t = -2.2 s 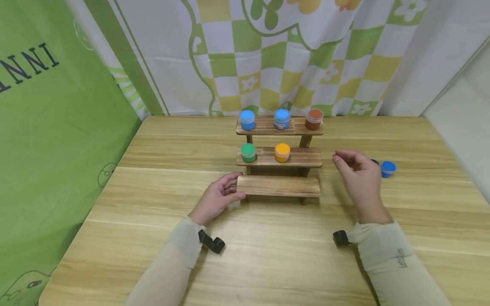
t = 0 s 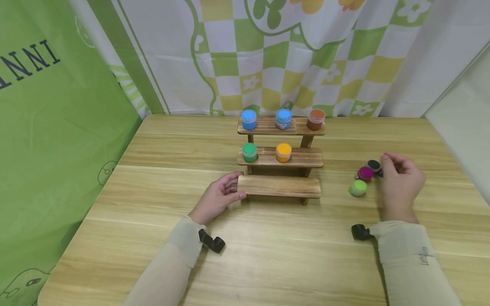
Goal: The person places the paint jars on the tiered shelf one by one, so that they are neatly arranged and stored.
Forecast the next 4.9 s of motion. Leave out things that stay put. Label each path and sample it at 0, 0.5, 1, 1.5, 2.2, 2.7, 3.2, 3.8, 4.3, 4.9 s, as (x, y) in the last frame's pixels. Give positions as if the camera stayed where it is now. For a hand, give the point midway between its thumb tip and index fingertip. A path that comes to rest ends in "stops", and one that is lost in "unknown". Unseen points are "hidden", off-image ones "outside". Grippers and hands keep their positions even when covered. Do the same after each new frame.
dark blue paint jar: (387, 170) (387, 170) (387, 170) (388, 169) (389, 169) (389, 169) (389, 169) (391, 168) (396, 161) (390, 154)
right hand: (384, 154) (391, 156) (393, 159) (389, 165) (388, 166) (388, 166) (388, 166) (390, 164) (395, 156) (389, 148)

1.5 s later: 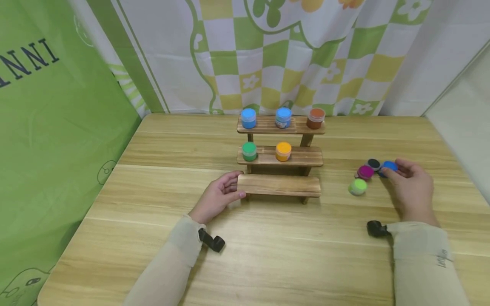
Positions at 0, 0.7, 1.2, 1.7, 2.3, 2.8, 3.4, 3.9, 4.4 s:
dark blue paint jar: (388, 168) (389, 168) (389, 168) (389, 168) (391, 167) (396, 160) (389, 153) (375, 149) (358, 149)
right hand: (389, 164) (388, 165) (388, 165) (388, 165) (390, 162) (395, 155) (389, 147) (374, 145) (358, 146)

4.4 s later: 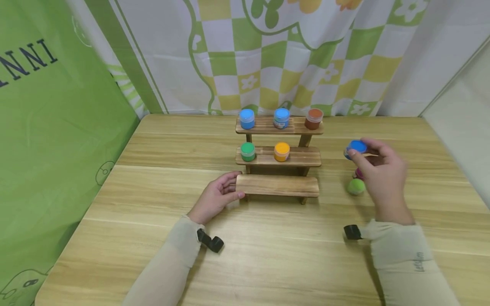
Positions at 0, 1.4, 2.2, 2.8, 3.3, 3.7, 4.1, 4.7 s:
dark blue paint jar: (356, 150) (318, 154) (314, 151) stops
right hand: (355, 146) (320, 152) (316, 150) (316, 150) (323, 147) (337, 145) (350, 144) (365, 147)

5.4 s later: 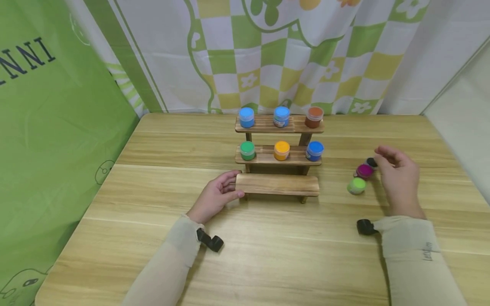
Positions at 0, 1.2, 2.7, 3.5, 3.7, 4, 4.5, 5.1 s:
black paint jar: (371, 162) (372, 163) (376, 156) (368, 147) (363, 149) (352, 154) (326, 164) (296, 179)
right hand: (378, 151) (374, 160) (379, 153) (371, 146) (366, 148) (355, 153) (329, 164) (300, 181)

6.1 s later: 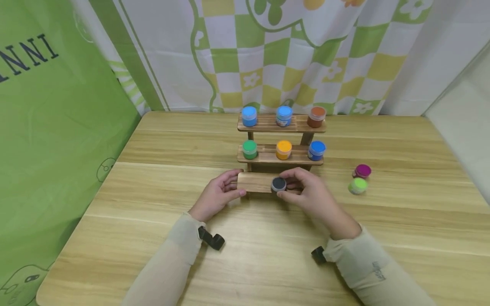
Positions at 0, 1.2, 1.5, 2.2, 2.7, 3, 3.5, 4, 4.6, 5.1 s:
black paint jar: (279, 184) (257, 181) (253, 180) stops
right hand: (283, 186) (262, 183) (257, 182) (254, 181) (257, 181) (262, 181) (274, 179) (287, 178) (308, 179) (333, 176)

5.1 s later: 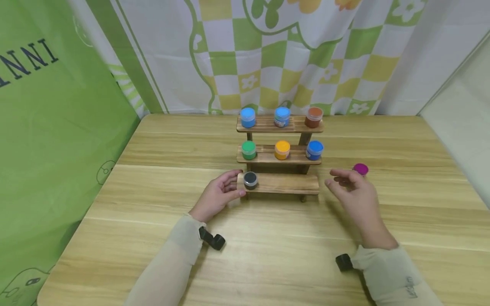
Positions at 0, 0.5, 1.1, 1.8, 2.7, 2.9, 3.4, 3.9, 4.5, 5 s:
lime green paint jar: hidden hidden (355, 183) (356, 183) (348, 180) (344, 180) (331, 182) (326, 183) (310, 181) (304, 179)
right hand: (330, 176) (352, 172) (357, 178) (354, 180) (348, 178) (344, 178) (334, 182) (328, 181) (311, 182) (306, 181)

